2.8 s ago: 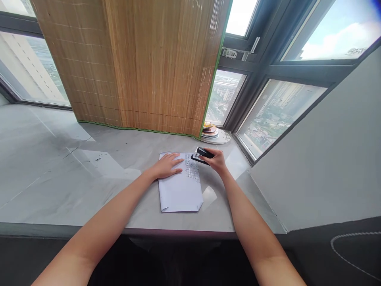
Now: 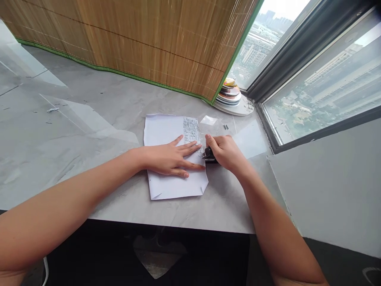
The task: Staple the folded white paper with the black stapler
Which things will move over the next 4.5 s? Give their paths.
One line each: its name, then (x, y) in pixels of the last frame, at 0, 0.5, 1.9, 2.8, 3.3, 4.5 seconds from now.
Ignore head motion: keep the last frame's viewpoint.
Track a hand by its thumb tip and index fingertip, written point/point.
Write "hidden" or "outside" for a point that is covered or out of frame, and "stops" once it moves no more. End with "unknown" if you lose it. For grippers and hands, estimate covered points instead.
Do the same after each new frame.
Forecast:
black stapler: (211, 154) (209, 154) (203, 154) (218, 149) (223, 131) (222, 154)
folded white paper: (175, 156) (175, 156) (175, 157) (174, 156) (172, 156) (219, 175)
left hand: (184, 173)/(193, 160) (188, 178)/(204, 166) (188, 178)/(204, 164) (185, 177)/(204, 160) (184, 178)/(197, 166) (151, 101)/(133, 117)
right hand: (204, 133)/(212, 154) (205, 131)/(211, 151) (203, 137)/(204, 152) (213, 155)/(214, 150) (219, 130)/(224, 133) (241, 147)/(235, 148)

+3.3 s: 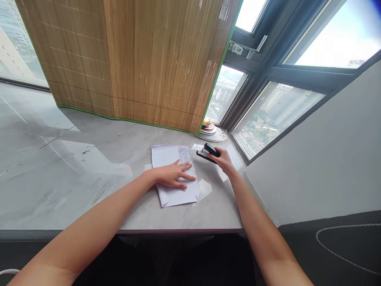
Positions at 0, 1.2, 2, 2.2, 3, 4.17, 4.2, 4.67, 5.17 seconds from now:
black stapler: (208, 153) (211, 169) (210, 170) (210, 170) (210, 170) (156, 159) (159, 159) (186, 165) (186, 167)
folded white paper: (175, 176) (212, 186) (209, 186) (209, 186) (209, 186) (156, 178) (160, 179) (185, 185) (185, 185)
left hand: (187, 189)/(195, 180) (162, 139)/(149, 150) (149, 134)/(140, 145) (113, 129)/(114, 144) (55, 128)/(77, 146) (97, 125)/(100, 142) (99, 125)/(103, 141) (170, 157)/(163, 162) (163, 157)/(161, 163)
right hand: (206, 153)/(210, 155) (222, 162)/(219, 164) (205, 157)/(205, 150) (190, 154)/(190, 147) (177, 140)/(176, 146) (158, 164)/(157, 160) (162, 164)/(161, 160) (184, 171)/(186, 161) (188, 170)/(185, 162)

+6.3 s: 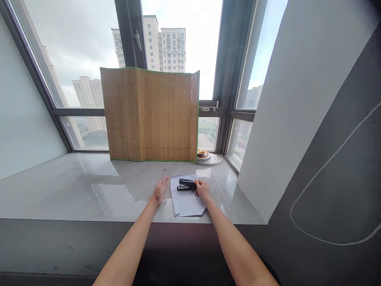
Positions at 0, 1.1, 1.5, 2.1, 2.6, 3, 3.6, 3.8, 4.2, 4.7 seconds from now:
pair of short staple strips: hidden hidden hidden (172, 185) (169, 183) (174, 184) (180, 192) (180, 190) (208, 171) (208, 172)
right hand: (196, 180)/(193, 185) (190, 191)/(190, 185) (191, 189)/(190, 184) (188, 191)/(181, 190) (192, 187)/(188, 183) (190, 189)/(191, 187) (183, 197)/(180, 197) (185, 194)/(183, 195) (210, 173)/(208, 174) (208, 176)/(208, 172)

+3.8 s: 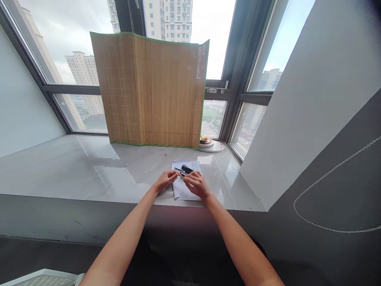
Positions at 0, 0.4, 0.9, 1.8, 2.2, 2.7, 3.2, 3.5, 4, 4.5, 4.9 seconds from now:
pair of short staple strips: (166, 156) (166, 156) (166, 156) (166, 154) hidden hidden hidden hidden (174, 171) (174, 171) hidden
pair of short staple strips: (182, 176) (211, 158) stops
left hand: (179, 174)/(179, 180) (178, 171)/(172, 181) (179, 171)/(173, 180) (166, 159)/(165, 156) (167, 160)/(169, 159) (167, 168)/(168, 168) (172, 167)/(174, 168) (174, 169)/(178, 168) (177, 173)/(179, 172) stops
right hand: (186, 179)/(184, 181) (212, 159)/(210, 160) (210, 163)/(210, 159) (213, 164)/(212, 167) (213, 164)/(211, 167) (210, 166)/(208, 168) (187, 175)/(187, 169) (188, 173)/(186, 169) (189, 175)/(186, 169) (189, 175)/(186, 169) (192, 171)/(190, 166)

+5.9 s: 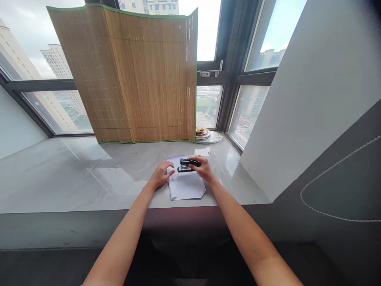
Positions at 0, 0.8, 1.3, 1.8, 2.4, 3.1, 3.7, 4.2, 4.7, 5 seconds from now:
black stapler: (189, 165) (190, 166) (211, 171) (206, 168) (200, 170) (196, 170) (194, 170) (193, 170) (197, 166) (200, 166)
left hand: (174, 171)/(175, 168) (172, 173)/(176, 170) (189, 184)/(193, 176) (195, 189)/(203, 179) (194, 187)/(201, 181) (195, 191)/(205, 185) (196, 191)/(205, 185) (196, 191)/(205, 185) (195, 191)/(204, 180) (191, 173)/(196, 166)
right hand: (188, 165)/(187, 160) (190, 167)/(187, 161) (214, 171)/(210, 165) (214, 171)/(208, 165) (214, 175)/(207, 169) (210, 176)/(203, 170) (210, 176)/(201, 171) (210, 178)/(199, 173) (213, 171)/(209, 162) (214, 170)/(214, 164)

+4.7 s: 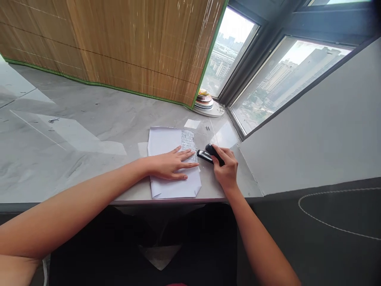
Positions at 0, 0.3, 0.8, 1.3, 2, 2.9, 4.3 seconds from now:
black stapler: (211, 156) (217, 156) (193, 157) (234, 166) stops
folded white paper: (174, 163) (174, 163) (178, 164) (209, 166) (209, 166) (209, 166) (153, 163)
left hand: (187, 178)/(199, 165) (187, 155)/(194, 145) (154, 124)/(151, 125) (155, 125)/(151, 127) (145, 121)/(137, 124) (73, 134)/(80, 137) (142, 149)/(146, 142)
right hand: (215, 155)/(212, 144) (214, 155)/(217, 147) (183, 150)/(180, 141) (228, 138)/(226, 131) (191, 131)/(193, 124) (136, 116)/(140, 117) (214, 151)/(212, 156)

